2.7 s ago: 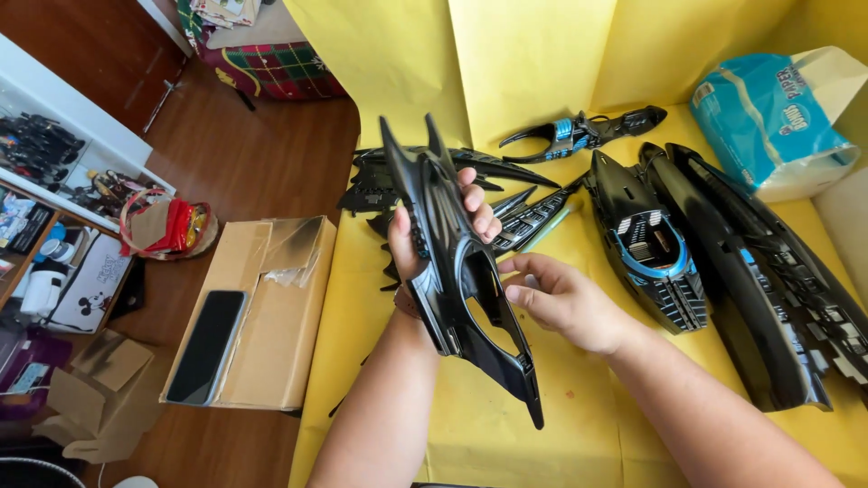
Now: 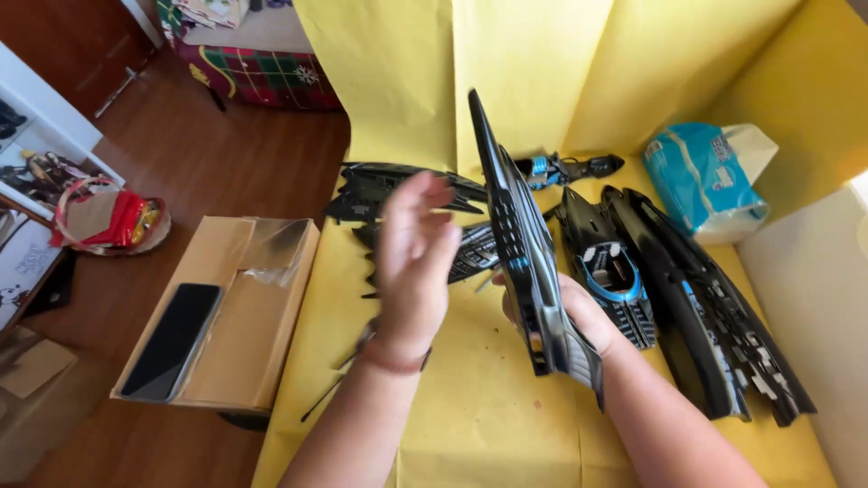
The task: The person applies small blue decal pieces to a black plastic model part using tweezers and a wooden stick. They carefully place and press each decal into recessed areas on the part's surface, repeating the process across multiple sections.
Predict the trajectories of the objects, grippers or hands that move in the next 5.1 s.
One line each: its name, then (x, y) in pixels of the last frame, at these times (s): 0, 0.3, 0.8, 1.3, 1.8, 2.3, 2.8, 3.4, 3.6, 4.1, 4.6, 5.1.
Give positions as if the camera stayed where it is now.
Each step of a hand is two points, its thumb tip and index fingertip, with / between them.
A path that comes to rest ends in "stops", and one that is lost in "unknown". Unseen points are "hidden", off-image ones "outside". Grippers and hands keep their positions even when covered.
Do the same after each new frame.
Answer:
black two-pronged model hull: (532, 258) (514, 262) (492, 274) (492, 269) (503, 276) (508, 277) (510, 274) (509, 276) stops
silver curved tweezers: hidden hidden hidden (598, 283) (589, 267) (582, 267) (586, 266) (590, 276) (591, 280) (589, 271) (584, 265) (582, 263)
left hand: (453, 225)/(429, 186) (480, 271)/(511, 238) (472, 284)/(494, 242) (479, 288)/(495, 233) (493, 296)/(511, 246) (500, 296)/(515, 246) (506, 294)/(522, 244) (501, 284)/(518, 244) (498, 283)/(516, 249) (504, 288)/(521, 247) (508, 292)/(523, 248) (511, 295)/(525, 249)
right hand: (538, 295)/(509, 302) (514, 304)/(498, 310) (506, 304)/(506, 323) (635, 234)/(591, 255) (603, 266)/(587, 255) (589, 270)/(576, 262) (594, 266)/(581, 262) (593, 279)/(583, 270) (590, 285)/(580, 277) (594, 274)/(580, 265) (589, 263)/(574, 258) (587, 260)/(571, 259)

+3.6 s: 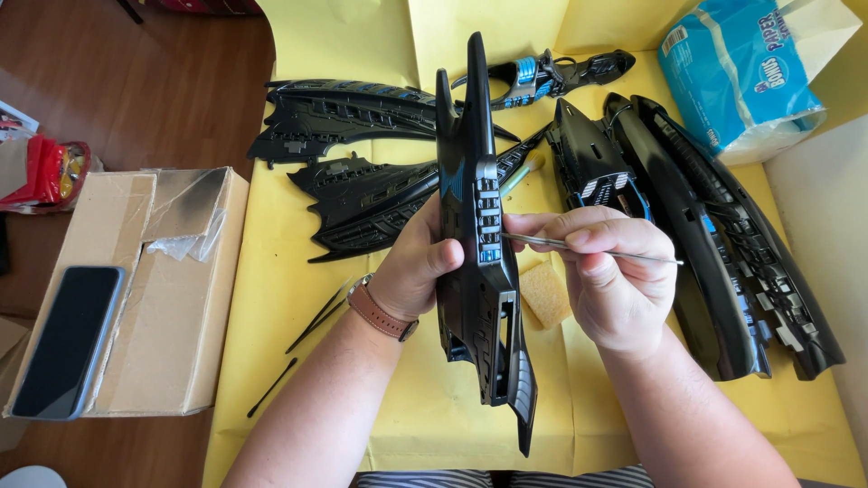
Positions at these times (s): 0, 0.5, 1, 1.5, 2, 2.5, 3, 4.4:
silver curved tweezers: (591, 249) (589, 233) (581, 224) stops
left hand: (461, 257)/(488, 200) (469, 267)/(493, 199) (474, 273)/(496, 202) (478, 276)/(499, 202) (477, 271)/(503, 200) (475, 269)/(502, 195) (478, 273)/(502, 198) (481, 270)/(495, 205)
right hand: (590, 258)/(576, 245) (596, 238)/(576, 225) (588, 221)/(567, 215) (586, 217)/(563, 215) (591, 215)/(566, 213) (597, 223)/(573, 213) (593, 219)/(571, 215) (587, 221)/(562, 218)

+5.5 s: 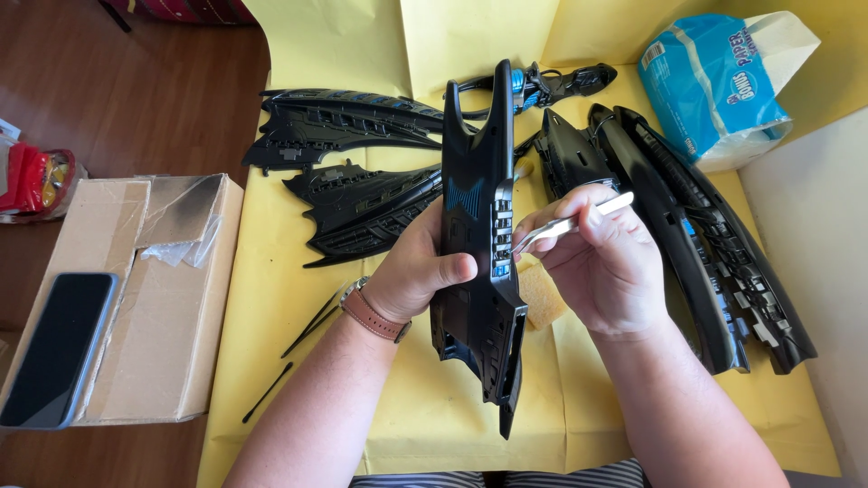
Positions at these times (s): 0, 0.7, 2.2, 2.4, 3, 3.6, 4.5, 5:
black two-pronged model hull: (483, 253) (478, 244) (471, 230) (471, 230) (470, 231) (470, 231) (444, 229) (437, 225)
silver curved tweezers: (574, 221) (576, 221) (586, 223) (587, 225) (578, 222) (577, 223) (553, 210) (536, 196)
left hand: (482, 268)/(493, 204) (489, 267)/(489, 193) (499, 261)/(467, 178) (499, 261)/(465, 176) (500, 263)/(467, 176) (503, 265)/(470, 175) (481, 245)/(445, 171) (477, 245)/(436, 177)
right hand: (589, 212)/(560, 214) (591, 217)/(566, 214) (602, 222)/(580, 212) (599, 221)/(579, 213) (593, 219)/(572, 214) (594, 218)/(572, 213) (512, 223)/(503, 211) (507, 210)/(490, 213)

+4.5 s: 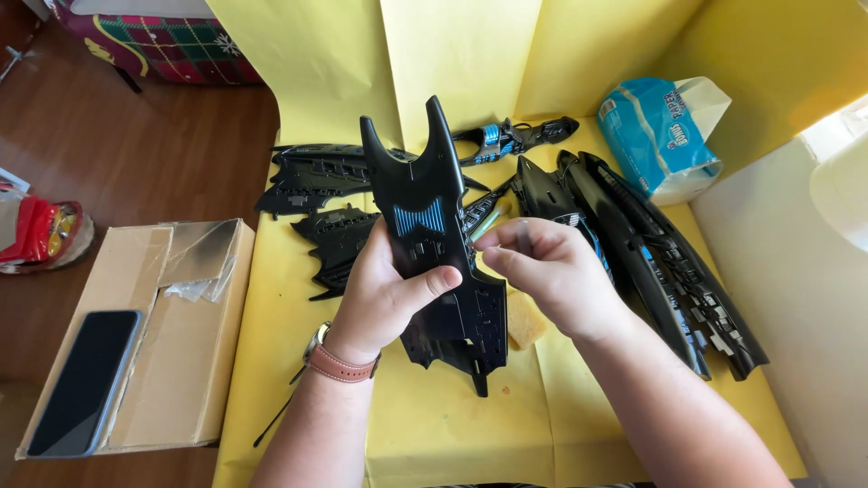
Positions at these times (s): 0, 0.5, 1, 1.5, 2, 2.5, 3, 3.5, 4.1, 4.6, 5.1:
black two-pronged model hull: (434, 258) (429, 254) (429, 256) (430, 256) (431, 257) (430, 258) (430, 256) (396, 256) (392, 259) (441, 281) (452, 285)
silver curved tweezers: (522, 240) (508, 229) (508, 238) (506, 233) (494, 237) (497, 241) (502, 247) (497, 250) (523, 239) (547, 229) (534, 254)
left hand: (465, 270)/(433, 211) (462, 270)/(426, 216) (460, 273)/(423, 217) (461, 272)/(423, 219) (460, 274)/(424, 222) (459, 276)/(424, 220) (460, 274)/(426, 216) (385, 258)/(394, 202) (353, 243)/(400, 196) (420, 275)/(455, 229) (435, 279)/(465, 235)
right hand: (490, 251)/(483, 242) (485, 241)/(472, 244) (492, 247)/(475, 245) (482, 252)/(477, 252) (487, 243)/(481, 256) (489, 245)/(481, 261) (489, 252)/(485, 266) (492, 260)/(489, 263) (498, 244)/(488, 266) (561, 230)/(545, 223) (543, 254)/(526, 248)

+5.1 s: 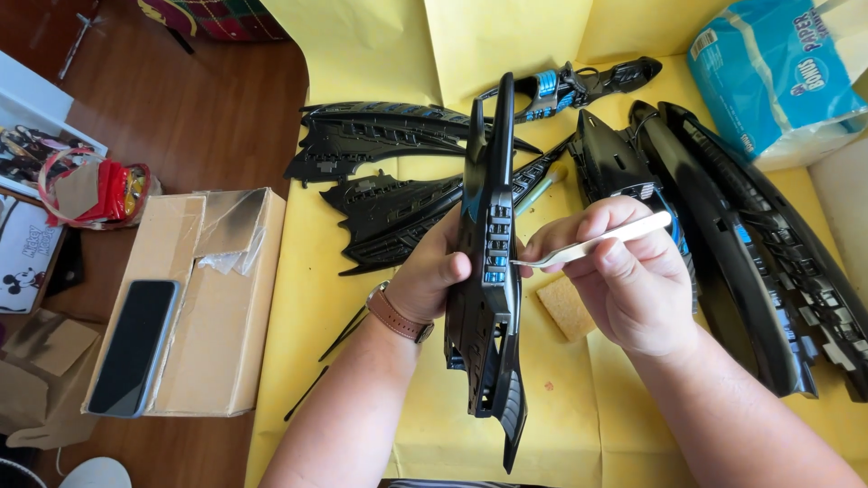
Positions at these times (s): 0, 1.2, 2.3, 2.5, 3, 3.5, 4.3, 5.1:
black two-pronged model hull: (488, 274) (485, 262) (489, 263) (489, 263) (492, 265) (495, 265) (498, 267) (498, 256)
silver curved tweezers: (594, 244) (598, 249) (599, 241) (593, 240) (602, 243) (609, 241) (609, 242) (657, 259)
left hand: (466, 269)/(507, 212) (472, 269)/(501, 194) (484, 276)/(504, 197) (486, 277)/(505, 197) (488, 279)/(506, 195) (493, 282)/(509, 194) (496, 287)/(513, 200) (510, 256)/(510, 202)
right hand: (607, 246)/(584, 236) (597, 258)/(580, 247) (595, 241)/(580, 245) (590, 238)/(577, 244) (600, 240)/(582, 247) (600, 238)/(583, 250) (604, 236)/(586, 249) (628, 245)/(597, 239)

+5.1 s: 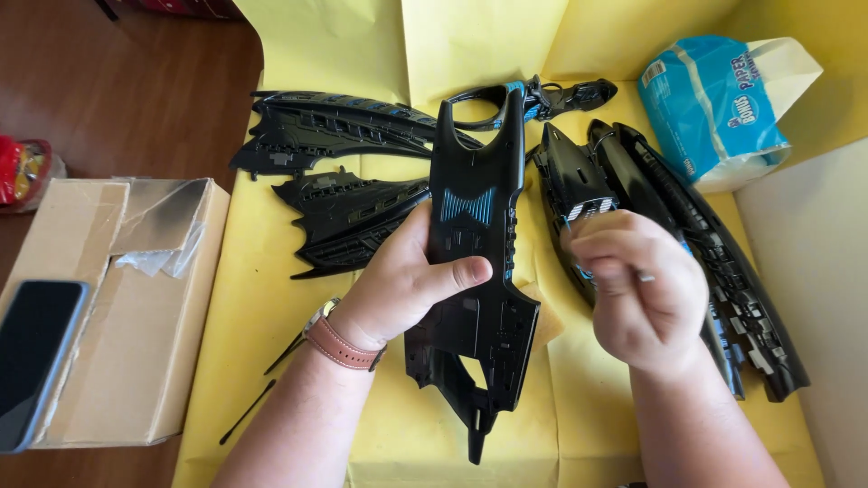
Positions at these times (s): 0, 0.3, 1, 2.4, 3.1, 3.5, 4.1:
black two-pronged model hull: (472, 264) (473, 273) (476, 281) (468, 291) (423, 267) (417, 261) (450, 281)
silver curved tweezers: (635, 272) (562, 292) (555, 298) (566, 281) (505, 272) (528, 284) (583, 287)
left hand: (488, 265)/(483, 208) (493, 269)/(490, 210) (501, 282)/(490, 230) (496, 272)/(497, 222) (390, 254)/(447, 209) (380, 263)/(433, 204) (421, 287)/(467, 224)
right hand: (609, 257)/(576, 250) (527, 269)/(530, 262) (526, 273)/(534, 282) (534, 281)/(543, 290) (501, 268)/(493, 265) (493, 280)/(490, 283) (641, 215)/(576, 243)

